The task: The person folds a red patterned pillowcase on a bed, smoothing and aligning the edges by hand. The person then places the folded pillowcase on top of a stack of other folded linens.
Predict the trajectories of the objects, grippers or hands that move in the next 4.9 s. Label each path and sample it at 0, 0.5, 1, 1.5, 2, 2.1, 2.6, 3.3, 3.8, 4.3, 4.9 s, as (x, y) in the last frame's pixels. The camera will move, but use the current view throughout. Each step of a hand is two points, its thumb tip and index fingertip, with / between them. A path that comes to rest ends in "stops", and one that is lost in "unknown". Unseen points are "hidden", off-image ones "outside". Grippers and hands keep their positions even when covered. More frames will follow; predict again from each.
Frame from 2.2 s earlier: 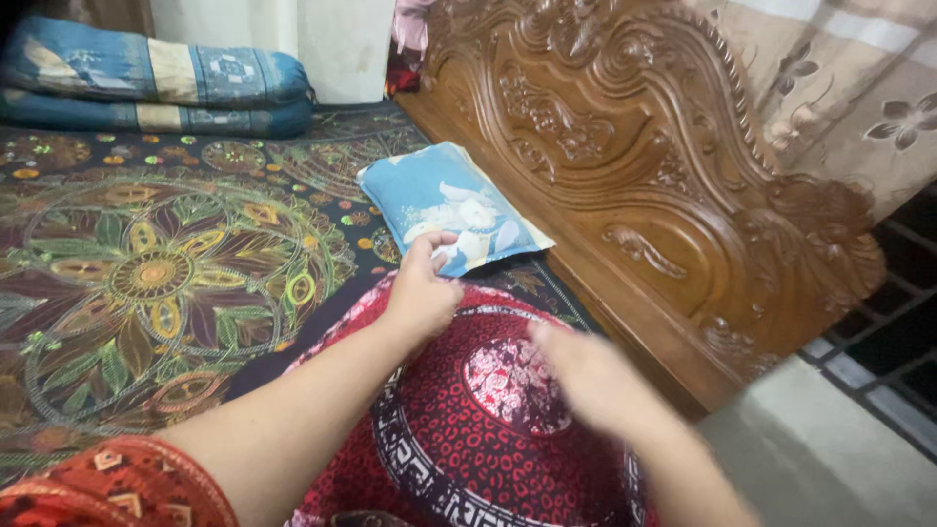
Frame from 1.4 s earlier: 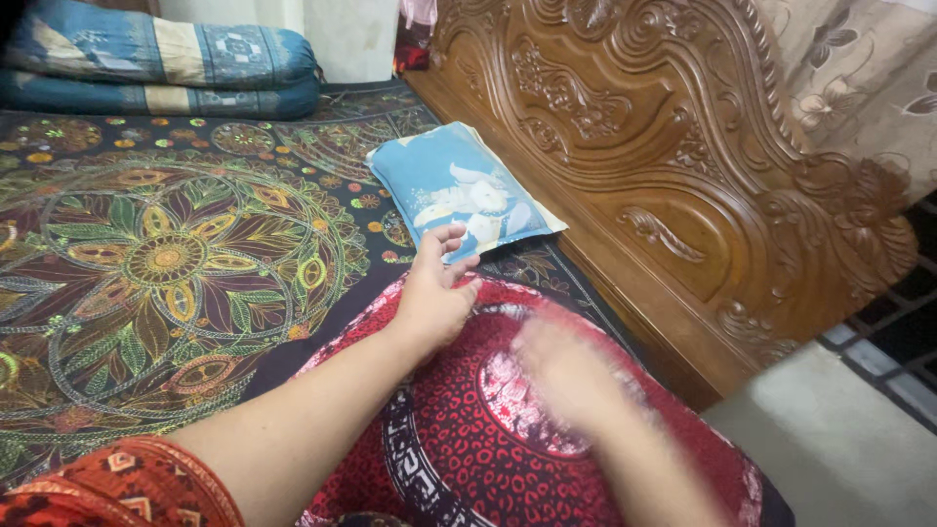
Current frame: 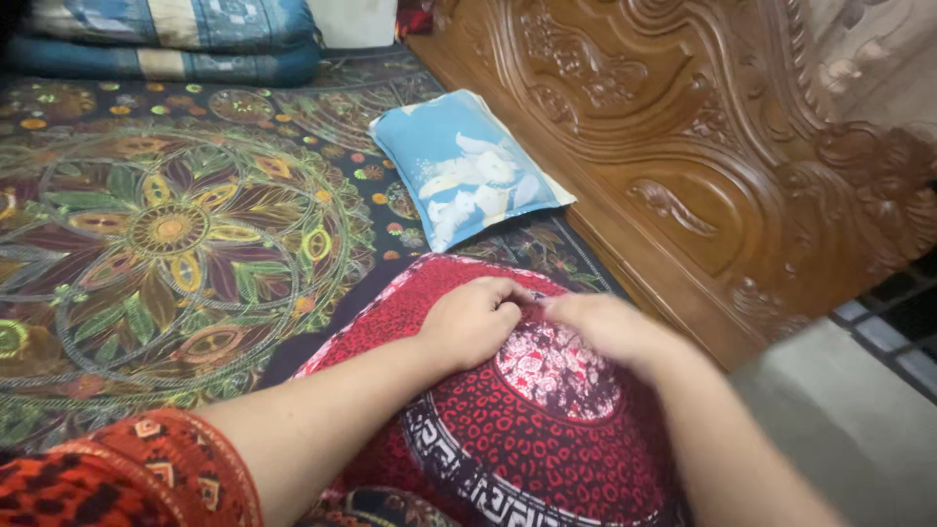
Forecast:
red patterned pillow with dark border: (520, 392) (541, 339) (441, 54) (305, 57) (265, 121) (261, 130) (274, 156) (254, 138) (298, 134) (279, 177) (287, 259)
left hand: (512, 314)/(527, 305) (437, 301)/(425, 291) (154, 7)/(275, 67) outside (154, 9)/outside (146, 29)/(39, 0) outside outside (267, 30)/(320, 73) (133, 18)/(150, 5) (223, 175)/(261, 167)
right hand: (554, 307)/(550, 302) (583, 222)/(594, 225) outside (415, 8)/(394, 8) (339, 71)/(304, 95) (342, 93)/(306, 110) (428, 110)/(418, 138) outside/(315, 0) (360, 51)/(307, 81) (429, 96)/(418, 85) (304, 206)/(287, 154)

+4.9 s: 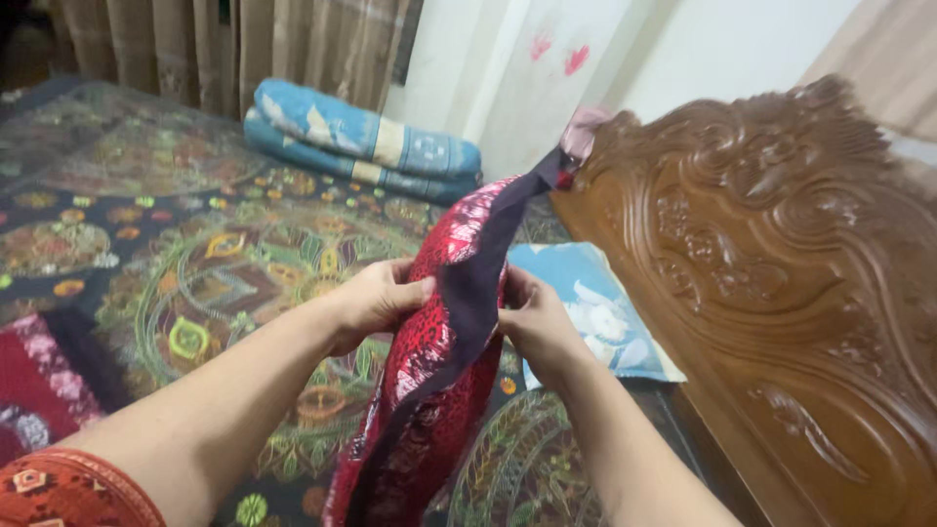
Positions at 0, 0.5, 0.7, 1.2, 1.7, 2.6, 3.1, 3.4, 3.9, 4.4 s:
red patterned pillow with dark border: (447, 351) (444, 378) (426, 383) (418, 385) (410, 379) (434, 377) (431, 382) (438, 378) (411, 339) (386, 361)
left hand: (438, 283)/(450, 282) (422, 320)/(420, 303) (412, 328)/(402, 308) (442, 272)/(447, 286) (420, 307)/(405, 291) (460, 337)/(451, 315) (435, 335)/(425, 309) (479, 351)/(438, 269) (406, 260)/(400, 246) (346, 306)/(370, 290)
right hand: (474, 316)/(471, 278) (497, 304)/(488, 292) (503, 318)/(492, 304) (455, 310)/(480, 279) (446, 330)/(452, 317) (479, 345)/(468, 321) (492, 337)/(493, 336) (502, 318)/(502, 285) (485, 310)/(509, 273) (472, 338)/(525, 260)

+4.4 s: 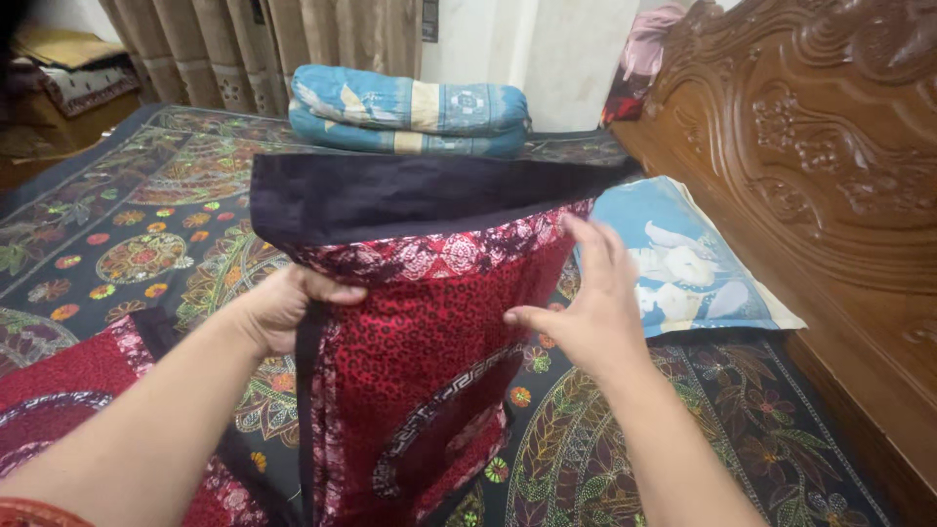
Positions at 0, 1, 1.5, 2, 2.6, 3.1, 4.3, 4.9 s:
red patterned pillow with dark border: (417, 351) (427, 374) (425, 361) (451, 353) (436, 351) (433, 361) (421, 363) (434, 348)
left hand: (365, 299)/(392, 277) (482, 327)/(464, 259) (398, 237)/(426, 190) (412, 210)/(372, 162) (463, 317)/(388, 248) (441, 311)/(428, 274) (395, 279)/(407, 264) (444, 343)/(406, 300)
right hand: (505, 319)/(562, 219) (501, 311)/(531, 232) (566, 303)/(587, 263) (503, 303)/(507, 276) (515, 280)/(478, 265) (480, 307)/(468, 278) (430, 345)/(435, 290) (453, 297)/(473, 268)

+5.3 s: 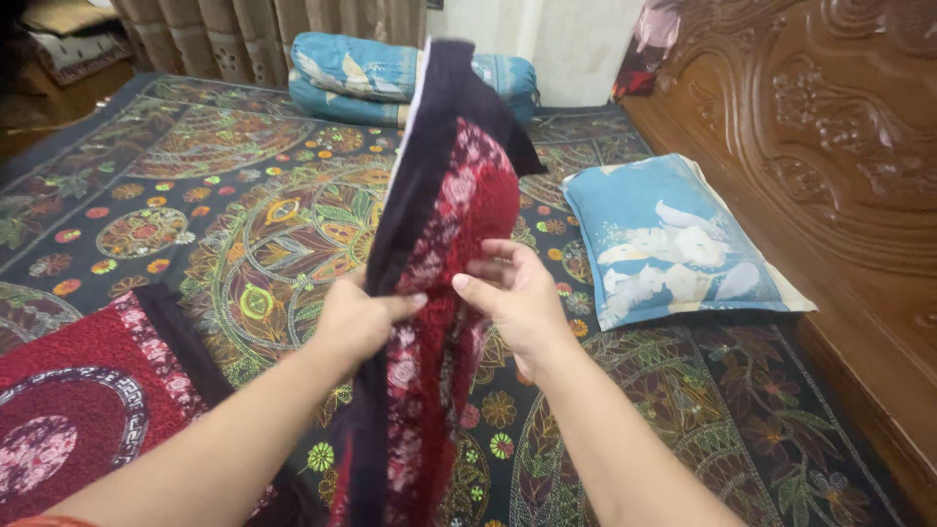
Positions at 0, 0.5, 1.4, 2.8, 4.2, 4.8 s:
red patterned pillow with dark border: (425, 315) (462, 264) (607, 381) (627, 456) (702, 520) (659, 497)
left hand: (425, 302)/(416, 280) (502, 131)/(498, 109) (691, 245)/(706, 184) (684, 334)/(642, 285) (741, 372)/(714, 340) (750, 408)/(703, 333)
right hand: (465, 280)/(487, 246) (497, 289)/(588, 180) (671, 260)/(776, 124) (758, 329)/(750, 271) (754, 397)/(806, 344) (740, 445)/(757, 473)

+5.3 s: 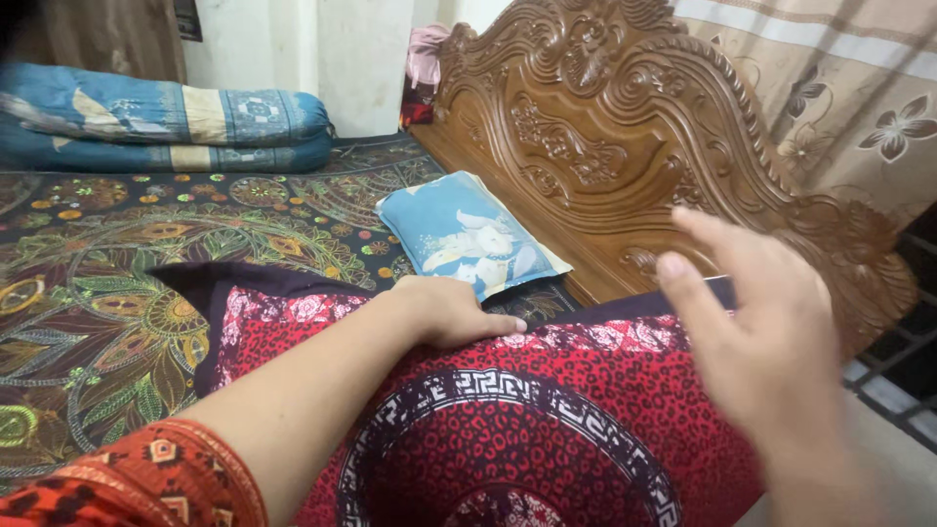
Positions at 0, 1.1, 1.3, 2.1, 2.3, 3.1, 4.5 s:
red patterned pillow with dark border: (498, 446) (473, 433) (481, 437) (483, 446) (501, 441) (554, 464) (565, 471)
left hand: (520, 330)/(459, 323) (506, 330)/(448, 322) (509, 328)/(454, 321) (521, 323)/(487, 320) (531, 327)/(495, 322) (478, 290)/(448, 286) (475, 299)/(446, 292)
right hand: (634, 305)/(640, 260) (582, 350)/(587, 309) (546, 354)/(555, 305) (549, 328)/(544, 315) (561, 343)/(562, 344) (521, 362)/(539, 299) (504, 332)/(517, 274)

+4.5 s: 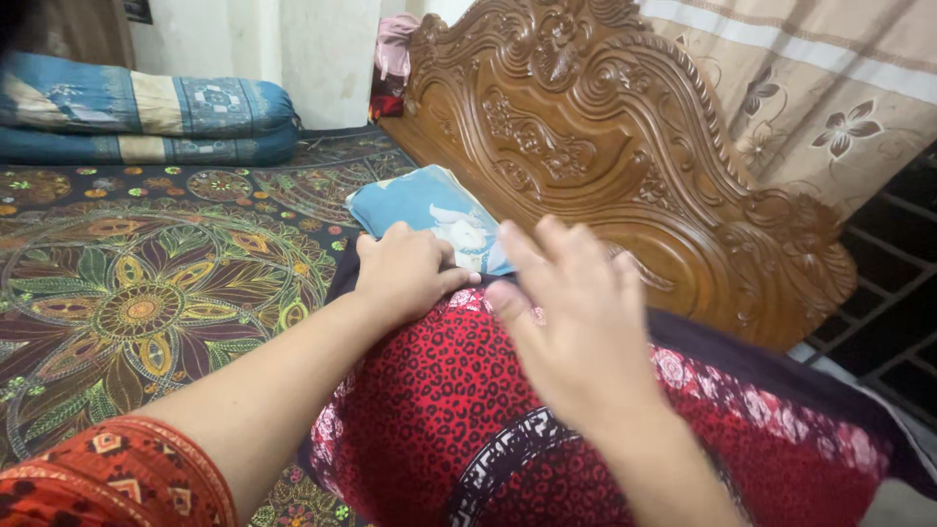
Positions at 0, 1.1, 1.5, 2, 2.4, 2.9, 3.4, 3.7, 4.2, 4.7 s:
red patterned pillow with dark border: (564, 446) (515, 427) (516, 425) (514, 414) (508, 422) (509, 422) (515, 428) (521, 430) (522, 434) (521, 439)
left hand: (475, 283)/(445, 277) (503, 291)/(467, 286) (493, 290)/(460, 284) (502, 293)/(454, 281) (501, 294)/(455, 284) (503, 298)/(460, 289) (509, 301)/(470, 291) (504, 306)/(468, 298) (508, 307)/(473, 303) (509, 307)/(476, 301)
right hand: (507, 312)/(519, 256) (534, 316)/(536, 275) (496, 356)/(505, 286) (551, 298)/(556, 256) (568, 260)/(549, 244) (609, 258)/(598, 236) (631, 238)/(603, 219) (565, 284)/(553, 267) (609, 267)/(595, 257) (634, 244)/(612, 230)

